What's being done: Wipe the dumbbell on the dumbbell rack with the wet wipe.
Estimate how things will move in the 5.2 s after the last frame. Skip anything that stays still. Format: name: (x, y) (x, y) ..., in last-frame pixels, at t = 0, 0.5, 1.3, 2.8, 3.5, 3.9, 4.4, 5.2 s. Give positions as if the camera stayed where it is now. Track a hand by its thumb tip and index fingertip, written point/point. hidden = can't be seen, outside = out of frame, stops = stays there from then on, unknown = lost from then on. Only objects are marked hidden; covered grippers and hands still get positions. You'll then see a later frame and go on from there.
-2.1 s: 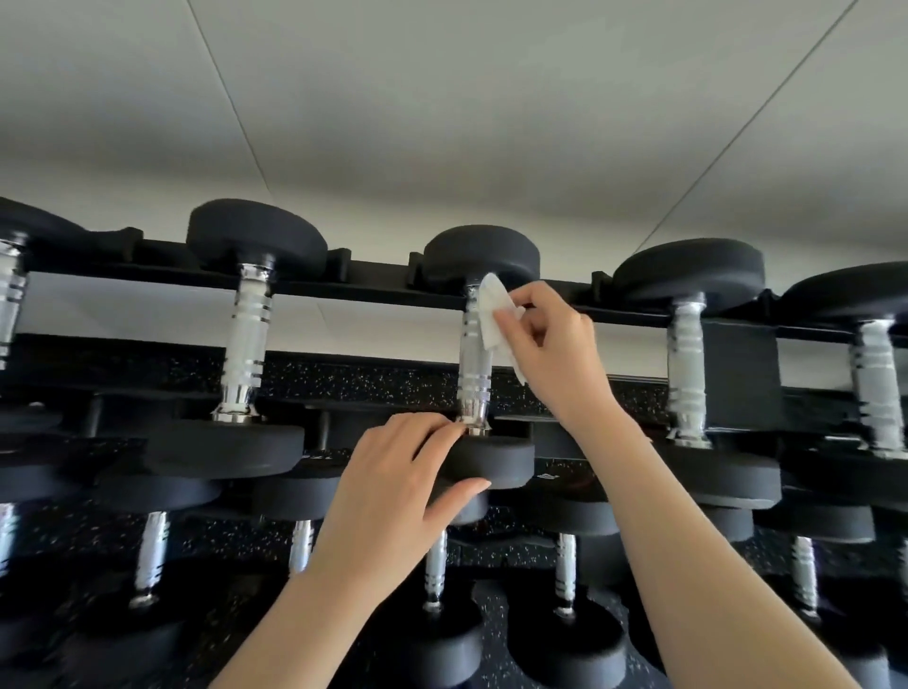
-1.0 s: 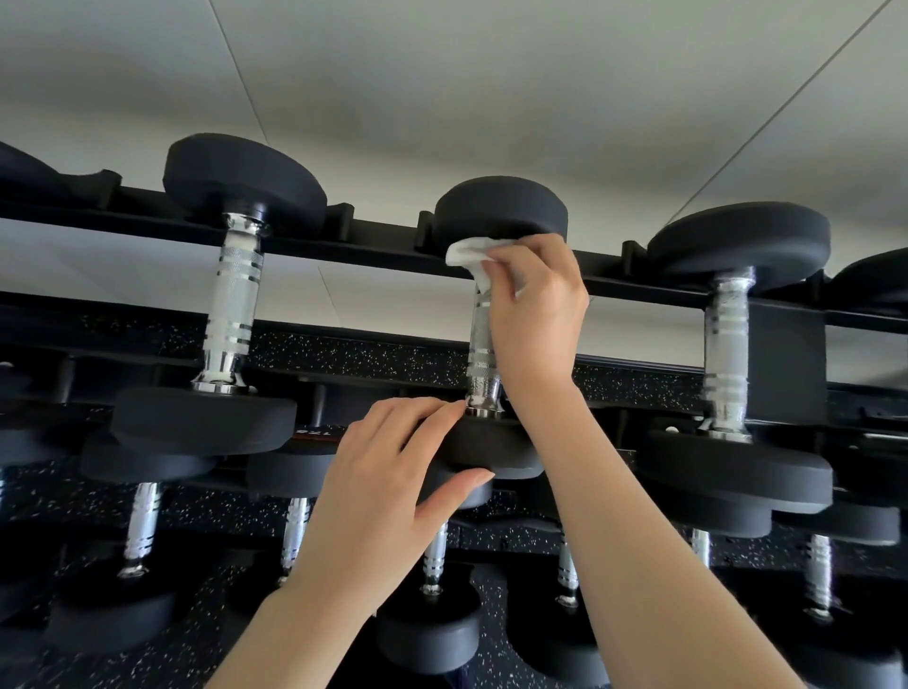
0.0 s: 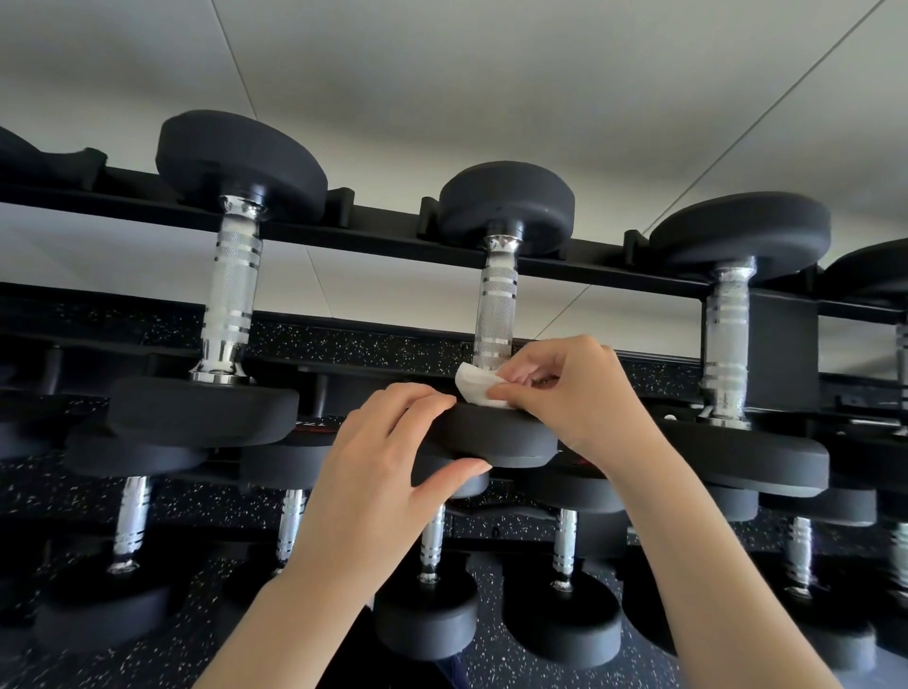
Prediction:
white wet wipe: (481, 385) (507, 380) (519, 273) (518, 325) (506, 379) (499, 377) (464, 375) (468, 314)
right hand: (484, 390)/(494, 385) (505, 386)/(513, 382) (514, 276)/(520, 282) (511, 321)/(519, 325) (498, 381)/(516, 384) (493, 386)/(487, 371) (454, 374)/(459, 385) (458, 313)/(468, 317)

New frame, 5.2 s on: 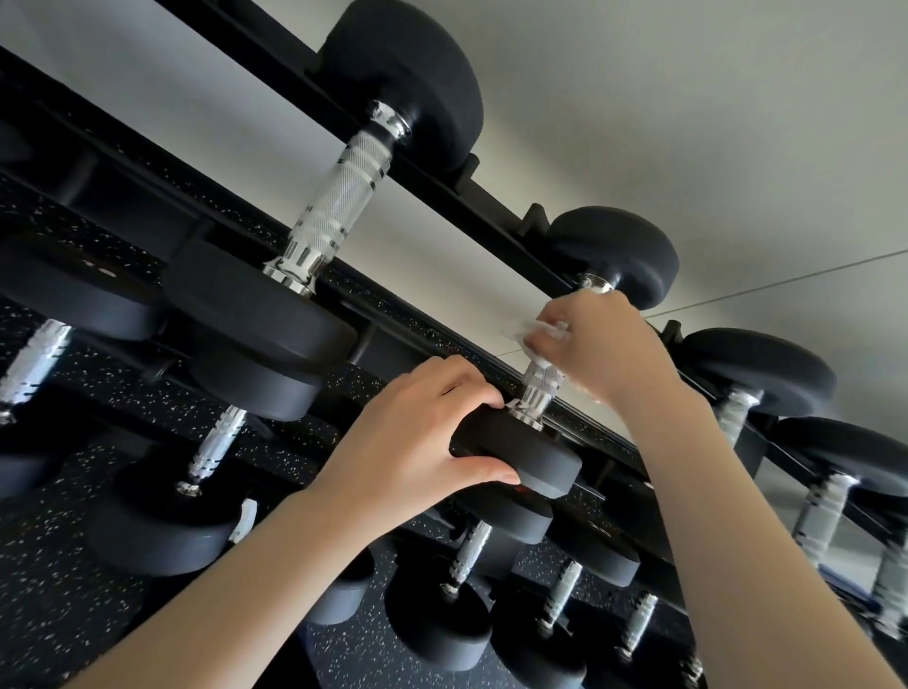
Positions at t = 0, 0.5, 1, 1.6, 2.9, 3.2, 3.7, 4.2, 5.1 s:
white wet wipe: (536, 332) (567, 273) (567, 317) (617, 401) (752, 401) (752, 401) (706, 457) (702, 507) (718, 486)
left hand: (520, 469)/(499, 405) (520, 467)/(498, 405) (524, 471)/(499, 409) (551, 485)/(526, 414) (756, 592)/(714, 521) (754, 589)/(715, 519) (740, 590)/(707, 524) stops
right hand: (530, 328)/(532, 334) (576, 269)/(567, 270) (564, 315)/(568, 327) (614, 398)/(626, 402) (763, 408)/(760, 403) (758, 408)/(757, 399) (710, 457)/(716, 450) (702, 511)/(707, 506) (714, 478)/(721, 491)

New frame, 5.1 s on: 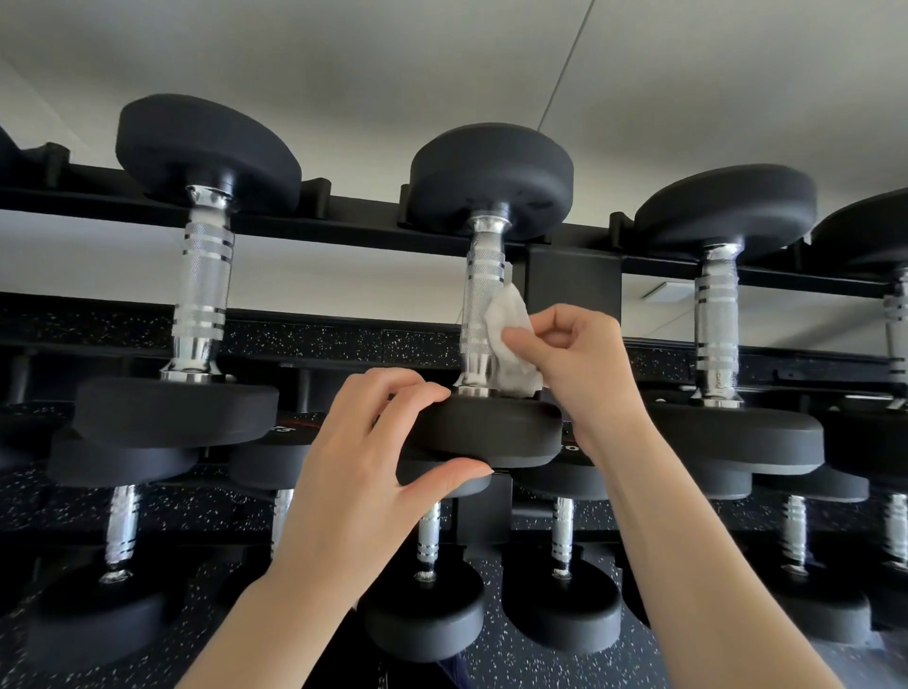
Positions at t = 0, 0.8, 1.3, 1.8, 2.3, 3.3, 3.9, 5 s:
white wet wipe: (509, 341) (511, 355) (519, 281) (522, 239) (514, 251) (513, 355) (472, 355) (455, 334)
right hand: (502, 335)/(513, 345) (495, 357)/(506, 347) (507, 288)/(515, 279) (507, 249)/(520, 256) (505, 256)/(494, 245) (502, 370)/(504, 370) (452, 367)/(450, 360) (447, 332)/(465, 350)

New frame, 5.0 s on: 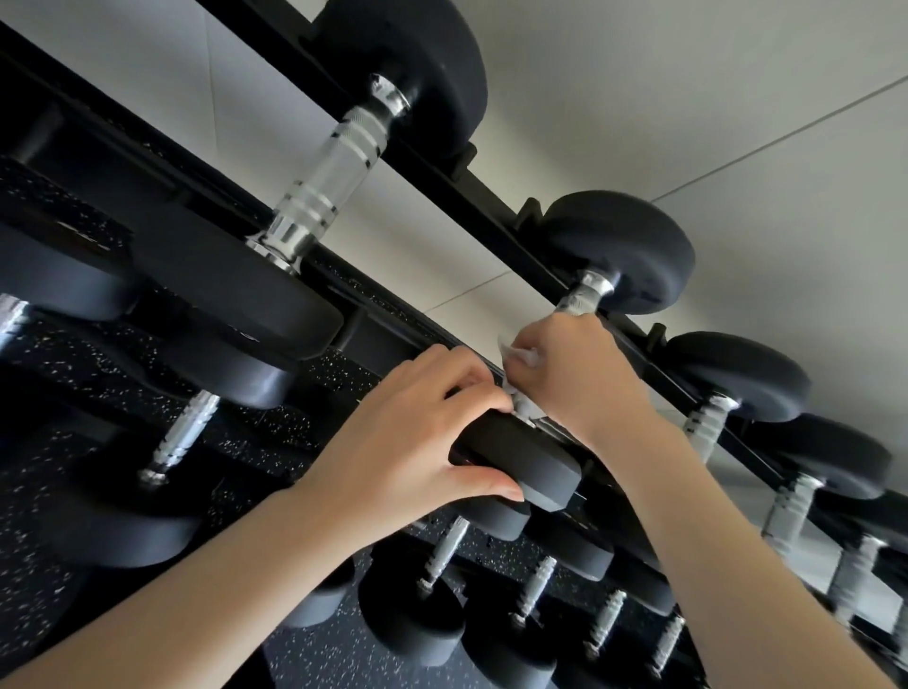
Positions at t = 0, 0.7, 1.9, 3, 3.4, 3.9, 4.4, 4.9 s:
white wet wipe: (518, 357) (554, 298) (509, 379) (777, 513) (752, 439) (729, 414) (735, 413) (700, 463)
left hand: (522, 480)/(500, 408) (523, 479)/(501, 407) (520, 483)/(500, 411) (738, 584)/(697, 519) (733, 591)/(691, 534) (728, 585)/(691, 526) stops
right hand: (511, 351)/(519, 376) (551, 300)/(542, 312) (511, 371)/(494, 374) (774, 512)/(773, 508) (754, 445)/(758, 438) (729, 420)/(727, 414) (732, 418)/(734, 411) (693, 463)/(702, 457)

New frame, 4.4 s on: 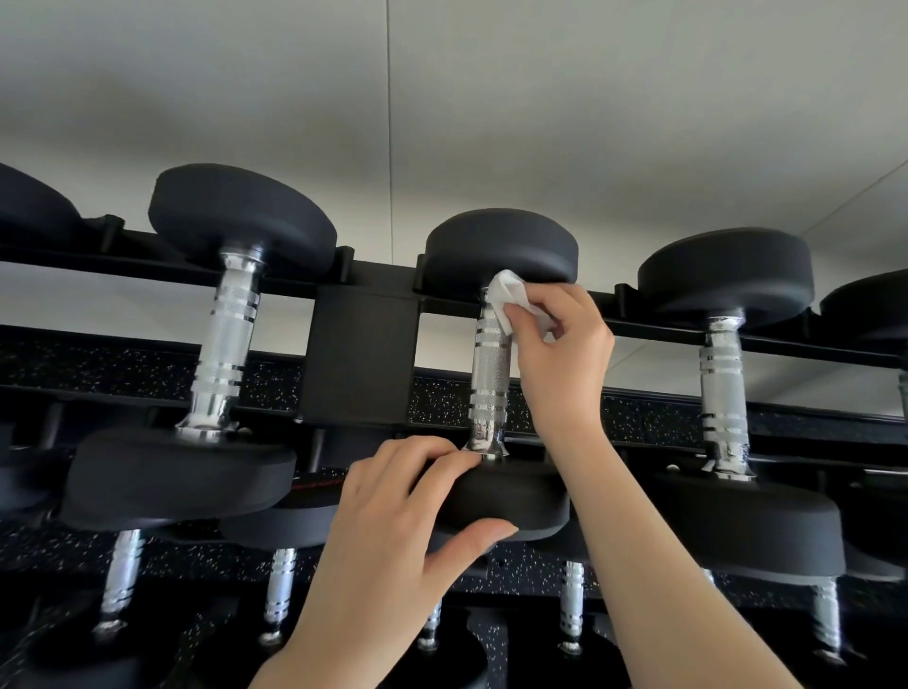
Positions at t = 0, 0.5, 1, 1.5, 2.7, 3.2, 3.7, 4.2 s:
white wet wipe: (512, 300) (502, 376) (504, 432) (525, 363) (507, 327) (512, 357) (514, 420) (512, 425)
right hand: (513, 307)/(508, 298) (495, 380)/(500, 368) (498, 440)/(499, 433) (514, 366)/(514, 353) (509, 326)/(501, 314) (502, 366)/(510, 356) (507, 434)/(523, 430) (503, 434)/(503, 424)

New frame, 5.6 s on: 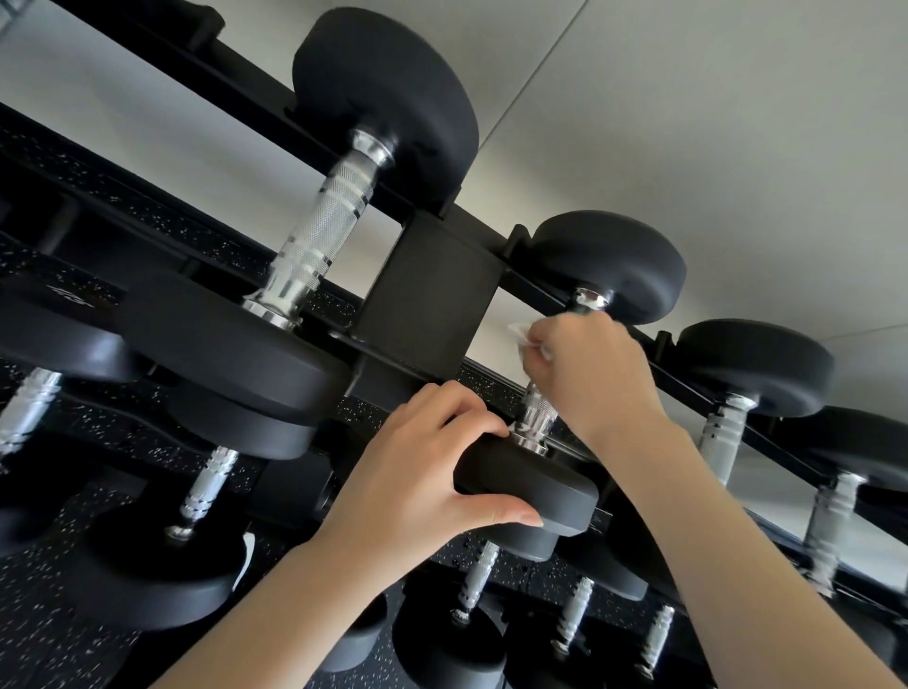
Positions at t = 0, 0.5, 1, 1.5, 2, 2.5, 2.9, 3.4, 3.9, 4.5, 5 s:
white wet wipe: (528, 340) (566, 292) (610, 329) (600, 377) (842, 534) (833, 505) (755, 410) (745, 405) (745, 413) (716, 491) (720, 521)
left hand: (543, 509)/(506, 440) (542, 509)/(506, 440) (543, 513)/(507, 441) (548, 521)/(512, 444) (707, 547)/(654, 473) (784, 613)/(733, 547) (773, 608)/(725, 538) (761, 601)/(724, 539) (766, 604)/(723, 538) (771, 611)/(723, 539) (779, 622)/(731, 544)
right hand: (533, 331)/(535, 340) (569, 285)/(564, 293) (607, 317)/(609, 338) (599, 368)/(603, 384) (845, 517)/(835, 510) (824, 492)/(833, 513) (756, 414)/(752, 409) (745, 418)/(745, 406) (745, 416)/(747, 407) (714, 492)/(718, 490) (714, 527)/(717, 526)

